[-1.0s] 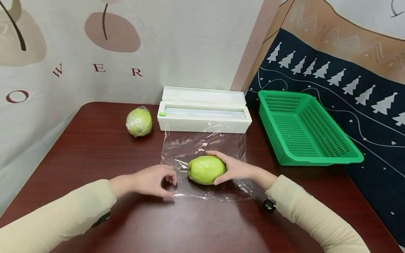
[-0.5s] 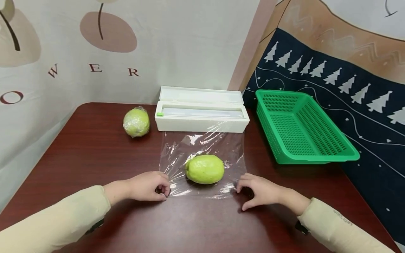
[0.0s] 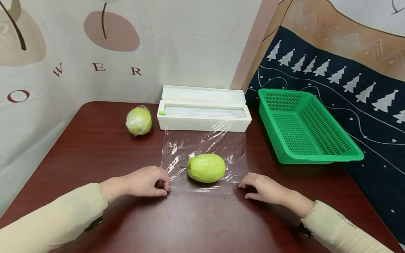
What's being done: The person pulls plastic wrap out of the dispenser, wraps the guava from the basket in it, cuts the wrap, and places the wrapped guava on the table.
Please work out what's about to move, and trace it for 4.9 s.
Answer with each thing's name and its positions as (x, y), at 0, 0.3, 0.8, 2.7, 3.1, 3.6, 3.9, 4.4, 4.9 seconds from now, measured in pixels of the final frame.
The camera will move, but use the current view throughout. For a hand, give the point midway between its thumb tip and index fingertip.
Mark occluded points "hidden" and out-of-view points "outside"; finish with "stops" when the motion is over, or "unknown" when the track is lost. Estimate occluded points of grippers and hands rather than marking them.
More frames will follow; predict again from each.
oval green guava: (206, 168) (206, 168) (206, 168) (206, 168) (202, 143) (204, 142) (204, 140) (204, 138) (204, 136)
sheet of clear plastic wrap: (204, 161) (204, 159) (205, 156) (204, 144) (202, 143) (204, 141) (204, 139) (204, 137) (204, 135)
left hand: (160, 195) (159, 194) (159, 185) (165, 136) (173, 130) (194, 142) (195, 139) (192, 137) (190, 136)
right hand: (238, 194) (239, 193) (244, 186) (229, 133) (207, 147) (205, 141) (204, 139) stops

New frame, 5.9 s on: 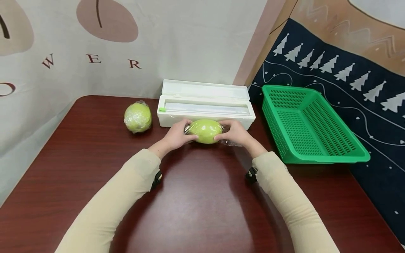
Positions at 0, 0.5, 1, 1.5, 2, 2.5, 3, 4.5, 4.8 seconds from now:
left hand: (190, 130) (189, 129) (189, 129) (189, 130) (189, 129) (191, 130) (190, 129) (155, 108) (157, 109)
right hand: (208, 132) (212, 132) (212, 131) (212, 130) (211, 129) (212, 130) (211, 132) (206, 124) (188, 114)

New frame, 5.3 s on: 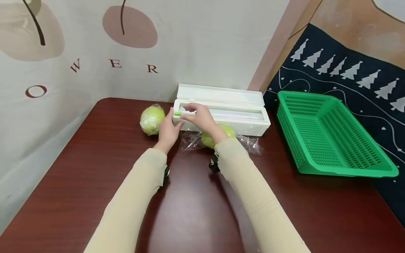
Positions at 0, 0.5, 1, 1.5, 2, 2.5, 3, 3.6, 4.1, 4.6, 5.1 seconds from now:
small green slide cutter: (178, 113) (177, 114) (178, 114) (180, 114) (180, 114) (181, 113) (184, 114) (193, 115) (198, 115) (208, 116) (222, 117)
right hand: (176, 111) (173, 114) (174, 114) (176, 115) (177, 115) (179, 115) (180, 115) (190, 116) (195, 116) (205, 117) (220, 118)

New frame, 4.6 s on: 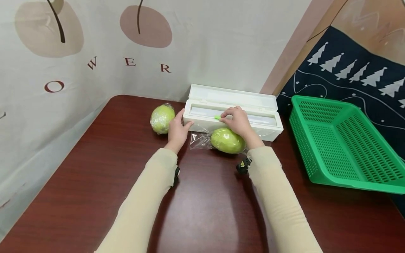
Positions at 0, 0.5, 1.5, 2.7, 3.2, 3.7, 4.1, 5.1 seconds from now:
small green slide cutter: (218, 117) (233, 119) (259, 122) (273, 124) (274, 124) (278, 125) stops
left hand: (183, 115) (184, 114) (183, 114) (183, 114) (183, 114) (183, 114) (182, 114) (189, 122)
right hand: (215, 118) (230, 120) (257, 122) (271, 124) (272, 124) (276, 124) (280, 125) (267, 132)

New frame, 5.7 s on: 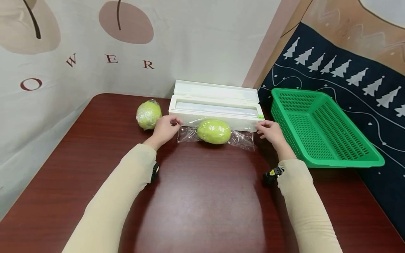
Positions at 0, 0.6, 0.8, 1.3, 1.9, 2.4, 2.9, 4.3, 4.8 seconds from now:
oval green guava: (214, 131) (214, 131) (215, 130) (215, 132) (215, 135) (214, 134) (214, 134) (203, 133) (208, 139)
sheet of clear plastic wrap: (216, 133) (217, 133) (219, 132) (220, 133) (216, 136) (218, 136) (217, 137) (207, 138) (210, 140)
left hand: (175, 124) (184, 119) (203, 122) (209, 128) (209, 133) (203, 126) (199, 130) (194, 125) (200, 129)
right hand: (251, 127) (251, 132) (251, 132) (250, 129) (216, 134) (217, 139) (216, 140) (227, 149) (217, 140)

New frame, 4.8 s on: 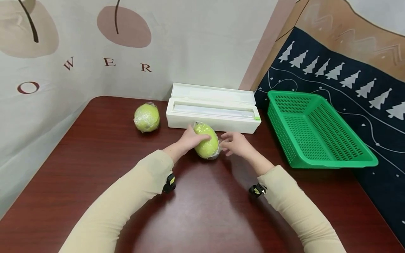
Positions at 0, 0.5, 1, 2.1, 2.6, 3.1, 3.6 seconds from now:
oval green guava: (206, 141) (210, 140) (213, 141) (212, 141) (210, 143) (200, 133) (181, 116)
sheet of clear plastic wrap: (207, 141) (210, 140) (213, 141) (212, 141) (210, 143) (200, 133) (181, 116)
left hand: (197, 131) (193, 128) (198, 132) (199, 137) (196, 138) (185, 129) (165, 111)
right hand: (214, 142) (208, 135) (209, 138) (214, 140) (214, 140) (204, 132) (186, 114)

